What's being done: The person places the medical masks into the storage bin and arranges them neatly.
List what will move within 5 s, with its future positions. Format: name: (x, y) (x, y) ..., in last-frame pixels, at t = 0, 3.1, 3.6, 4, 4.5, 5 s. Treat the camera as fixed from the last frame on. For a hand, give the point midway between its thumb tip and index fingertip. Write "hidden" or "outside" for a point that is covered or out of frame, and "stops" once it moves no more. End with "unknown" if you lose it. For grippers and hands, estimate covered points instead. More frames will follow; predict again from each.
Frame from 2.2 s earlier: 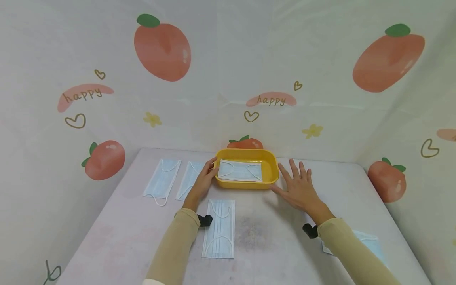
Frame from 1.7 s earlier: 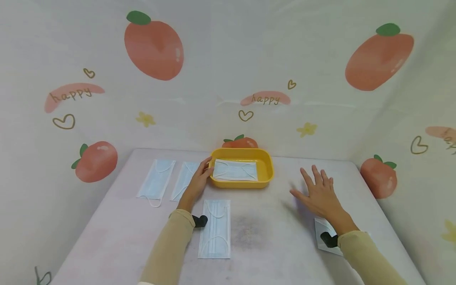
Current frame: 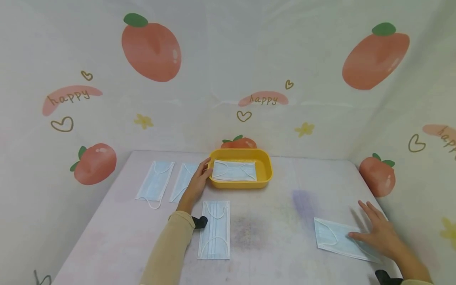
light blue medical mask: (344, 240) (315, 194) (308, 184) (302, 175) (286, 168) (274, 161)
right hand: (354, 219) (338, 184) unknown

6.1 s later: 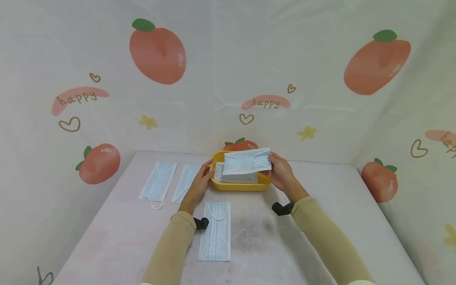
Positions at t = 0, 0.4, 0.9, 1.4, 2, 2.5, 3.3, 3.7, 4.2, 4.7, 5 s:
light blue medical mask: (247, 162) (241, 162) (236, 163) (234, 166) (235, 170) stops
right hand: (266, 152) (260, 153) (252, 153) (249, 156) (244, 153) (238, 163) (248, 166) (257, 169) (263, 174) stops

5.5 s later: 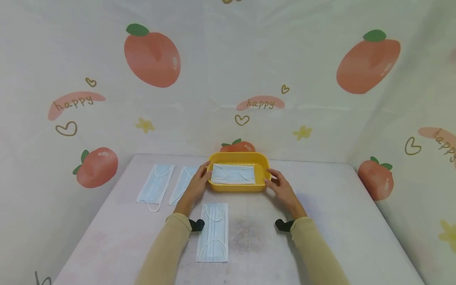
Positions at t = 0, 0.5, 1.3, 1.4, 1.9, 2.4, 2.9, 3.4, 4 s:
light blue medical mask: (182, 184) (182, 184) (182, 184) (182, 184) (182, 184) (182, 184) (188, 181) (188, 179) (180, 169)
left hand: (208, 167) (208, 166) (195, 176) (192, 178) (182, 185) (178, 190) (178, 193) (178, 191) (165, 181)

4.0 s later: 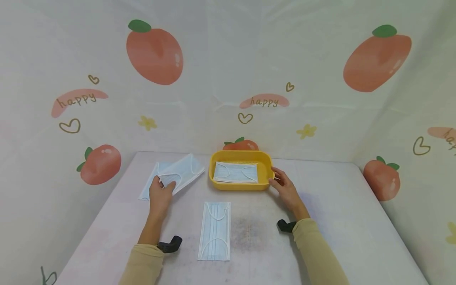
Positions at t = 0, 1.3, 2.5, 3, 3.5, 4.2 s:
light blue medical mask: (180, 173) (212, 161) (235, 164) (237, 166) (237, 168) (236, 172)
left hand: (167, 179) (192, 159) (218, 158) (220, 161) (218, 159) (225, 154)

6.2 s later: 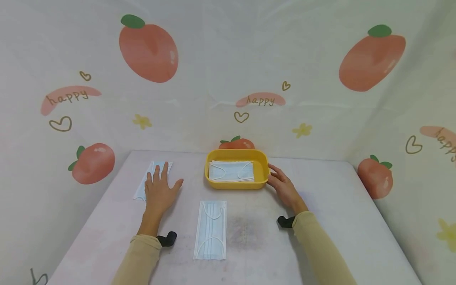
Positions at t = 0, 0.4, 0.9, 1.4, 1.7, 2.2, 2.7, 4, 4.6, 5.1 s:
light blue medical mask: (152, 174) (152, 174) (152, 174) (152, 174) (152, 174) (154, 179) (152, 181) (170, 164) (190, 160) (205, 154)
left hand: (170, 173) (157, 177) (146, 181) (140, 187) (141, 189) (139, 189) (130, 184) (147, 163) (167, 156) (184, 149)

